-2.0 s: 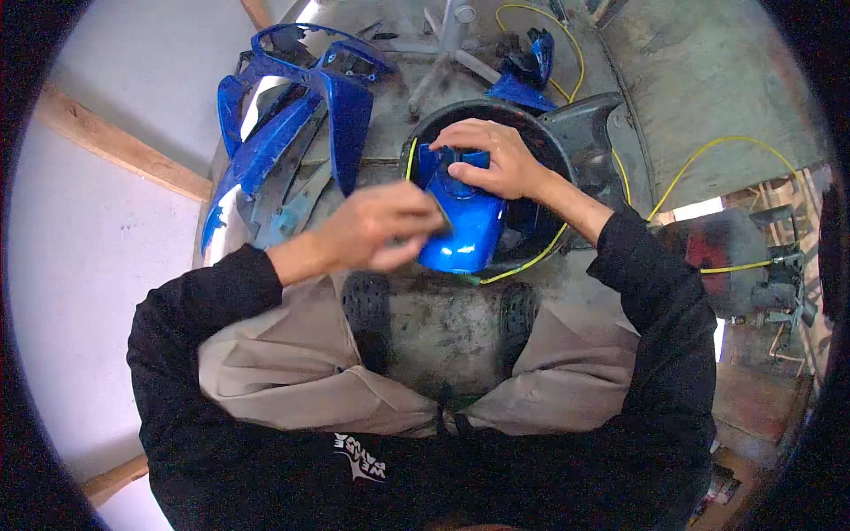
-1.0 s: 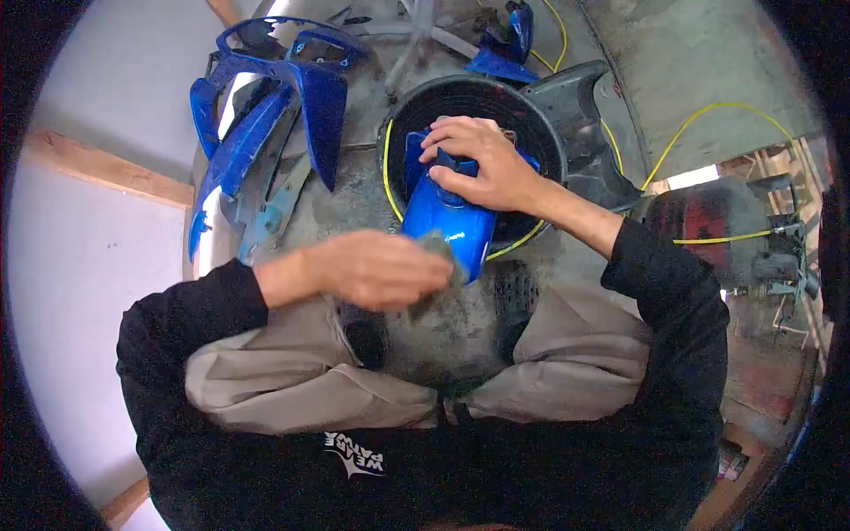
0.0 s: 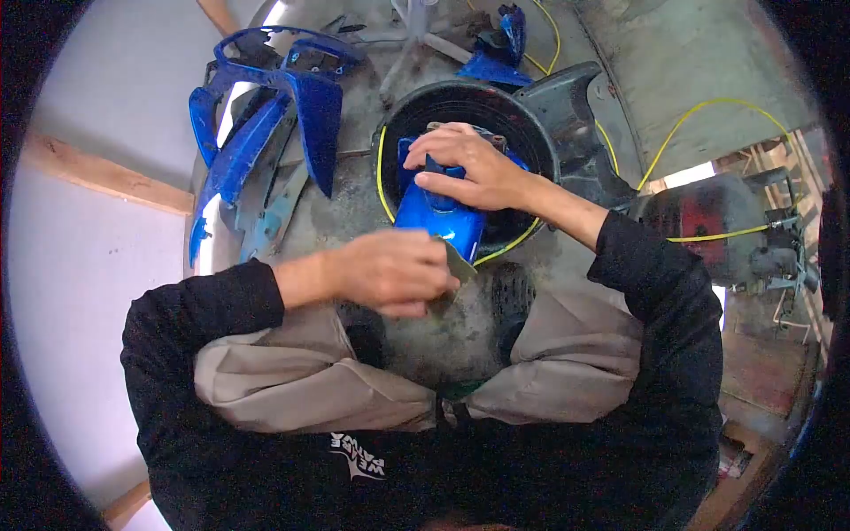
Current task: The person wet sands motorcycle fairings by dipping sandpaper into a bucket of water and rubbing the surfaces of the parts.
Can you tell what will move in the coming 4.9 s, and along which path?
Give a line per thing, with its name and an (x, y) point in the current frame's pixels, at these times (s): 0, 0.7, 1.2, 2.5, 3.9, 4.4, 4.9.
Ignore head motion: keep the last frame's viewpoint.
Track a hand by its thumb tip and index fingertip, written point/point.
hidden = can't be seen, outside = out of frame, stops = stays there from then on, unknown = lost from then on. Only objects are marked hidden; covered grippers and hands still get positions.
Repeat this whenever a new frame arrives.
blue motorcycle front fender: (442, 214) (443, 217) (455, 216) (472, 216) (484, 220) (479, 213) (476, 218)
dark sandpaper piece: (453, 267) (428, 217) (452, 259) (470, 266) (466, 226) (480, 239) (485, 269)
left hand: (419, 304)/(447, 288) (407, 263)/(419, 242) (420, 298)/(453, 281) (437, 310)/(474, 285) (448, 280)/(476, 251) (452, 282)/(474, 255) (454, 283)/(474, 258)
right hand: (421, 186)/(416, 170) (424, 183)/(416, 168) (436, 188)/(426, 182) (423, 184)/(438, 179) stops

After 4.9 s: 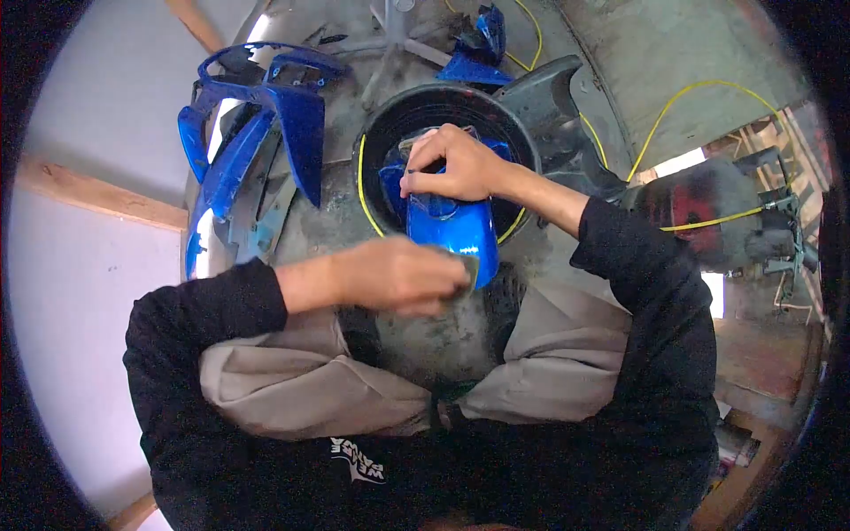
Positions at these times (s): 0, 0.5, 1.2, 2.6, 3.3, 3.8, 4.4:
blue motorcycle front fender: (452, 219) (451, 219) (453, 223) (456, 223) (463, 237) (462, 231) (444, 220)
dark sandpaper piece: (461, 269) (451, 272) (428, 221) (429, 222) (458, 230) (446, 242) (412, 228)
left hand: (432, 285)/(450, 258) (426, 317)/(448, 293) (417, 284)/(436, 260) (409, 229)/(433, 215) (433, 232)/(460, 215) (428, 241)/(451, 221) (404, 232)/(423, 213)
right hand: (408, 185)/(407, 184) (408, 184)/(409, 183) (401, 184)/(410, 188) (407, 160)/(420, 181) (409, 163)/(421, 181) (417, 172)/(422, 175) (414, 165)/(417, 182)

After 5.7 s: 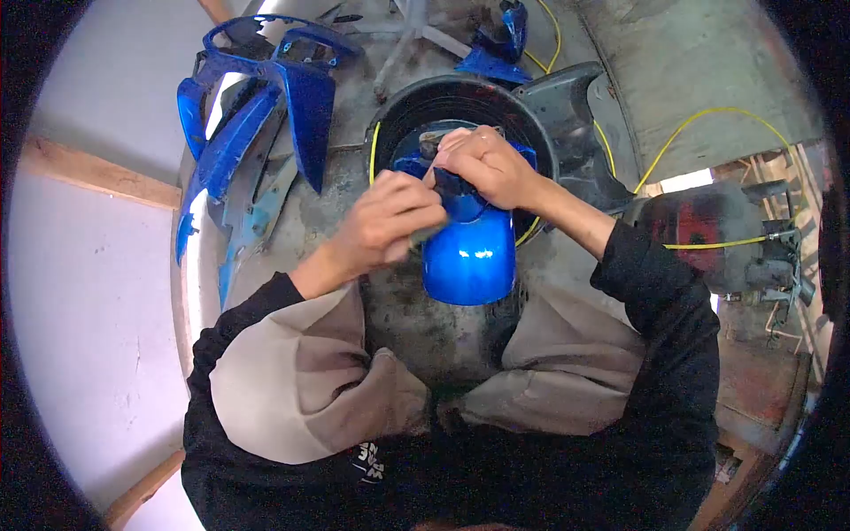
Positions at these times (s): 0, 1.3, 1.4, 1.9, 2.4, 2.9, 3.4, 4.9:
blue motorcycle front fender: (467, 228) (465, 228) (466, 228) (480, 234) (468, 230) (475, 228) (485, 227) (494, 241)
dark sandpaper piece: (425, 234) (418, 227) (417, 221) (454, 245) (421, 231) (440, 227) (498, 226) (530, 207)
left hand: (421, 240)/(443, 219) (410, 228)/(434, 209) (409, 224)/(429, 206) (443, 244)/(469, 231) (410, 230)/(436, 209) (419, 228)/(451, 215) (476, 228)/(495, 216) (506, 220)/(516, 201)
right hand: (439, 165)/(439, 183) (440, 165)/(442, 179) (441, 164)/(442, 178) (442, 167)/(451, 178) (444, 164)/(442, 177) (443, 159)/(448, 174) (499, 184)/(483, 159) (491, 177)/(471, 170)

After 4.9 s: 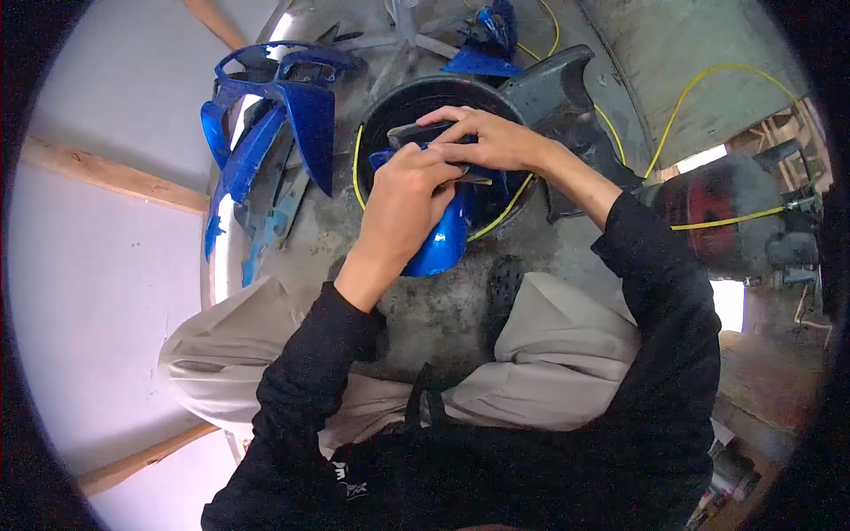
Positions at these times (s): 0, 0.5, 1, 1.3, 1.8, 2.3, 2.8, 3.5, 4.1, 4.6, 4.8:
blue motorcycle front fender: (452, 218) (441, 213) (441, 214) (434, 214) (419, 206) (420, 207) (414, 210) (411, 208) (414, 210) (426, 213) (418, 210)
dark sandpaper piece: (469, 178) (448, 199) (451, 191) (430, 205) (341, 191) (389, 200) (417, 251) (406, 239) (404, 259) (394, 208) (399, 248)
left hand: (447, 192)/(453, 173) (432, 206)/(436, 186) (436, 201)/(437, 186) (423, 212)/(425, 195) (352, 196)/(344, 182) (381, 220)/(381, 199) (424, 279)/(439, 249) (415, 264)/(424, 238) (413, 289)/(425, 264) (390, 240)/(398, 212) (396, 276)/(404, 244)
right hand: (437, 157)/(427, 154) (439, 136)/(430, 153) (435, 133)/(427, 152) (440, 133)/(429, 151) (427, 137)/(423, 134) (415, 172)/(405, 155) (413, 174)/(405, 157) (398, 186)/(410, 161) (402, 173)/(403, 158) stops

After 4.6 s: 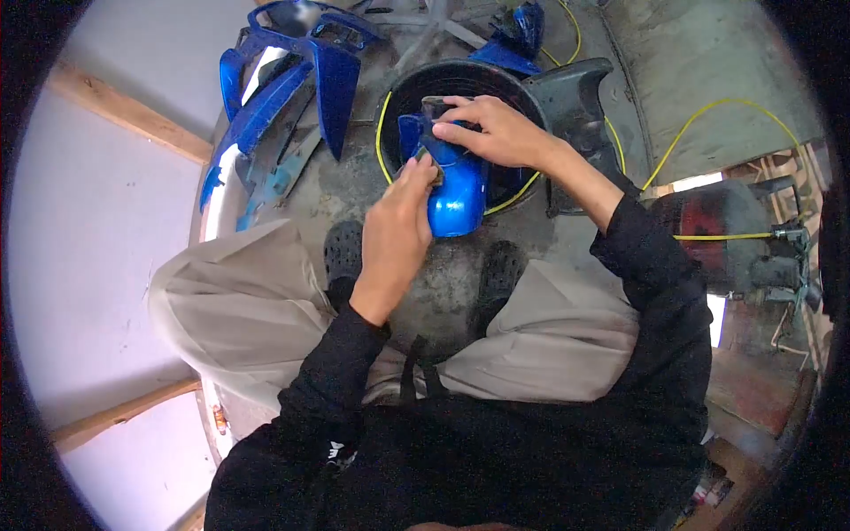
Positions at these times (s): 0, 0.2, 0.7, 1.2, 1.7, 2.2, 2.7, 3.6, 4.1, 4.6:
blue motorcycle front fender: (453, 178) (446, 173) (447, 167) (446, 171) (467, 177) (477, 182) (455, 149) (460, 175) (464, 182) (458, 177)
dark sandpaper piece: (428, 166) (429, 203) (439, 194) (446, 198) (452, 202) (465, 216) (434, 152) (464, 225) (436, 169) (456, 215)
left hand: (418, 196)/(431, 170) (421, 231)/(436, 199) (439, 212)/(441, 180) (420, 197)/(416, 167) (444, 222)/(449, 191) (459, 240)/(464, 206) (429, 177)/(433, 145) (462, 247)/(480, 221) (430, 191)/(436, 165) (451, 237)/(460, 205)
right hand: (439, 134)/(439, 124) (441, 139)/(437, 128) (439, 135)/(440, 126) (435, 136)/(437, 126) (466, 150)/(453, 141) (471, 153)/(458, 141) (435, 111)/(441, 104) (468, 157)/(456, 142) (465, 157)/(456, 137) (463, 161)/(452, 132)

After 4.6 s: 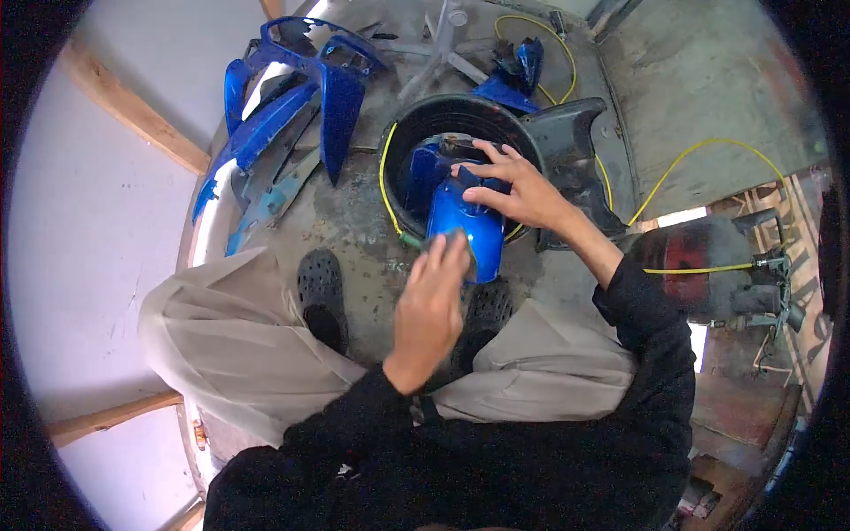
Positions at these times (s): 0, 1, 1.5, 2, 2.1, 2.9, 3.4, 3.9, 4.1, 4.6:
blue motorcycle front fender: (462, 215) (468, 215) (470, 220) (467, 216) (467, 217) (471, 221) (470, 205) (459, 194) (451, 182) (444, 172)
dark sandpaper piece: (461, 252) (462, 238) (456, 219) (474, 257) (474, 262) (532, 201) (478, 232) (466, 207) (471, 189) (445, 196)
left hand: (455, 273)/(466, 243) (456, 257)/(463, 224) (443, 242)/(452, 206) (469, 282)/(487, 256) (465, 285)/(485, 262) (490, 206)/(491, 173) (484, 182)/(468, 163) (475, 159)/(456, 152) (455, 141)/(436, 141) (446, 130)/(426, 133)
right hand: (469, 200)/(458, 170) (469, 203)/(460, 173) (467, 202)/(463, 173) (468, 200)/(467, 173) (469, 197)/(469, 171) (537, 215)/(544, 206) (509, 262)/(488, 231) (496, 240)/(473, 205) (495, 221)/(476, 180) (479, 230)/(455, 193)

